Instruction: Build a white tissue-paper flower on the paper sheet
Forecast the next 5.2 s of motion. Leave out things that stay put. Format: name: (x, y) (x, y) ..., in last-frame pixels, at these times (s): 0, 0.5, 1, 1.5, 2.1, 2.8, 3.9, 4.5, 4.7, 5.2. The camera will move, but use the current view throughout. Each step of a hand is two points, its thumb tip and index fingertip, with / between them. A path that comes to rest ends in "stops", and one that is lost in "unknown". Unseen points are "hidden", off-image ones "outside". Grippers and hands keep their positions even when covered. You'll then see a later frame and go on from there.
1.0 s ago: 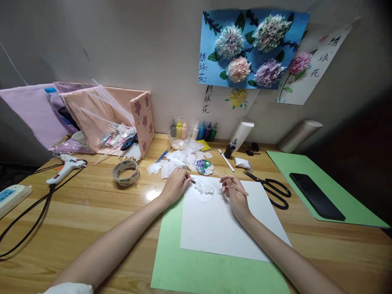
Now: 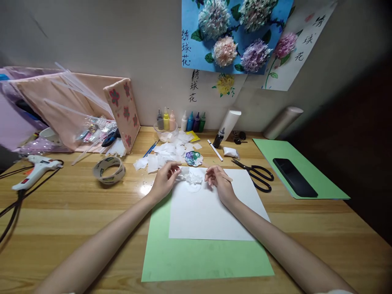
flat wooden stick: (223, 176) (217, 183) (205, 188) (207, 186) (205, 191) (198, 183) (199, 179) (209, 175) (210, 176) (211, 172)
white tissue square: (183, 176) (186, 190) (185, 186) (189, 183) (190, 185) (191, 179) (190, 179) hidden hidden hidden
white tissue square: hidden hidden hidden hidden hidden hidden hidden (162, 160) (162, 159) (174, 168)
left hand: (180, 171)/(181, 166) (184, 181)/(187, 183) (182, 182)/(185, 180) (185, 179)/(187, 176) (187, 178)/(187, 174) (185, 176)/(187, 174) (184, 176)/(187, 175) (173, 170)/(180, 164) (172, 171)/(181, 162) (170, 168)/(177, 166)
right hand: (215, 167)/(208, 172) (216, 176)/(202, 183) (201, 188)/(196, 192) (204, 184)/(198, 189) (202, 189)/(196, 193) (196, 177)/(196, 187) (199, 171)/(199, 184) (212, 165)/(206, 179) (212, 166)/(206, 180) (215, 160)/(207, 173)

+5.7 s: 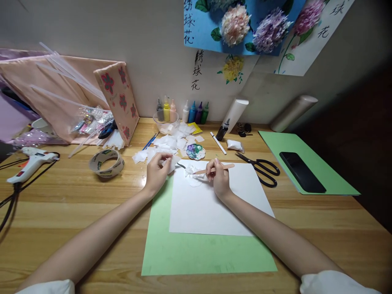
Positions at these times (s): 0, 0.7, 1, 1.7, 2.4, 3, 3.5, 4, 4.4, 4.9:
flat wooden stick: (214, 169) (214, 171) (214, 172) (206, 175) (204, 174) (209, 191) (210, 195) (199, 180) (197, 177) (198, 176)
white tissue square: (171, 163) (157, 160) (152, 158) (189, 185) (193, 182) (193, 175) (191, 178) (192, 178) (191, 176) (190, 174)
left hand: (170, 159)/(172, 158) (164, 154)/(165, 154) (157, 150)/(158, 149) (190, 180)/(192, 181) (191, 177)/(194, 176) (189, 172)/(190, 173) (191, 175)/(193, 176) (191, 173)/(193, 173) (190, 170)/(190, 170) (188, 168)/(189, 170)
right hand: (217, 158)/(209, 174) (216, 160)/(210, 176) (216, 161)/(209, 176) (207, 168)/(202, 180) (208, 168)/(203, 180) (206, 187)/(202, 195) (207, 193)/(203, 199) (199, 178)/(197, 186) (198, 175)/(198, 184) (200, 174)/(199, 184)

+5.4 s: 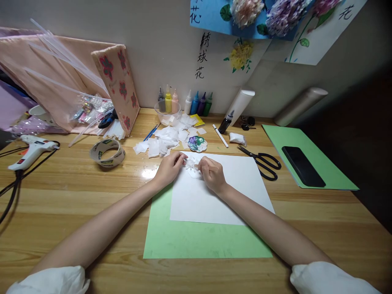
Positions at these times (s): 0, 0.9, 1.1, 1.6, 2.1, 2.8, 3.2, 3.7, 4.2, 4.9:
flat wooden stick: (202, 167) (212, 171) (212, 175) (222, 173) (222, 162) (228, 164) (221, 171) (217, 171) (215, 168) (212, 176)
white paper sheet: (219, 188) (219, 188) (220, 188) (216, 195) (215, 195) (213, 192) stops
white tissue square: hidden (165, 148) (165, 151) (165, 156) (165, 162) (202, 173) (201, 172) (193, 169) stops
left hand: (185, 156)/(188, 159) (169, 152)/(167, 153) (170, 157)/(168, 156) (170, 159)/(170, 159) (164, 162)/(163, 164) (200, 175)/(200, 177) (199, 170)/(197, 172) (177, 150)/(180, 156) stops
right hand: (203, 161)/(201, 171) (211, 163)/(206, 175) (213, 169)/(206, 180) (226, 164)/(213, 178) (231, 149)/(221, 163) (238, 151)/(226, 166) (222, 162)/(214, 176) (215, 165)/(209, 175) (212, 161)/(208, 173) (210, 172)/(207, 182)

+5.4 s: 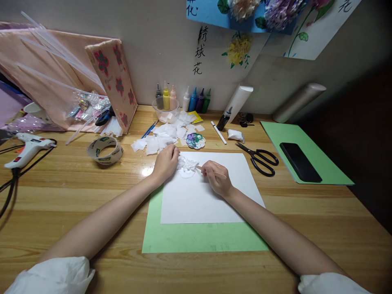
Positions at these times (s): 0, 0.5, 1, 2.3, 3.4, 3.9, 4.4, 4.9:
flat wooden stick: (208, 171) (215, 164) (215, 163) (210, 168) (222, 164) (221, 165) (221, 167) (211, 176)
white tissue square: hidden hidden hidden hidden (162, 143) (170, 157) (171, 177) (183, 173)
left hand: (176, 148)/(179, 155) (177, 148)/(179, 156) (177, 149)/(179, 157) (177, 149)/(179, 156) (160, 139)/(160, 141) (175, 145)/(170, 152) (180, 173)/(177, 173) (177, 172)/(176, 173)
right hand: (207, 167)/(204, 176) (213, 155)/(207, 168) (214, 154)/(207, 166) (207, 161)/(204, 173) (225, 153)/(215, 167) (223, 155)/(214, 168) (224, 157)/(215, 170) (209, 172)/(203, 182)

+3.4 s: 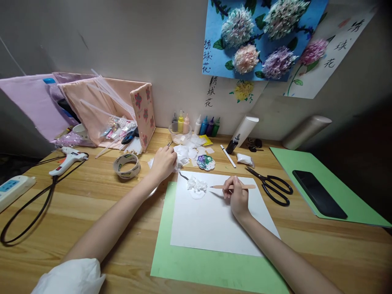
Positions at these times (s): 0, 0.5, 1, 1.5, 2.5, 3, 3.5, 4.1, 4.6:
flat wooden stick: (233, 187) (232, 188) (232, 190) (222, 198) (211, 204) (211, 201) (205, 179) (203, 190) (203, 187)
white tissue square: (177, 163) (185, 176) (185, 195) (195, 193) (195, 191) stops
left hand: (175, 158)/(175, 160) (189, 165)/(184, 171) (193, 192)/(190, 192) (189, 191)/(188, 192) (190, 187)/(187, 189) (185, 168)/(182, 176) (187, 171)/(185, 175) stops
right hand: (235, 176)/(226, 190) (234, 178)/(225, 191) (234, 181)/(225, 193) (220, 194)/(214, 204) (205, 203)/(203, 206) (202, 198)/(202, 202) (198, 174)/(198, 186) (204, 188)/(203, 198) (202, 184)/(202, 195)

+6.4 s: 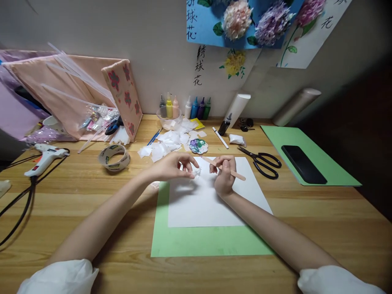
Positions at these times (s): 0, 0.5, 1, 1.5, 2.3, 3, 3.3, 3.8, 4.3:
flat wooden stick: (224, 168) (218, 180) (211, 177) (210, 170) (210, 173) (213, 171) (214, 183) (207, 180) (209, 171)
left hand: (196, 178)/(197, 169) (194, 171)/(197, 166) (194, 171)/(196, 167) (181, 155)/(182, 159) stops
right hand: (225, 160)/(219, 164) (214, 173)/(212, 181) (208, 170)/(206, 177) (206, 162)/(206, 172) (209, 165)/(206, 176) (212, 161)/(209, 172) (211, 176)/(209, 185) (201, 175)/(202, 182) (205, 162)/(206, 174)

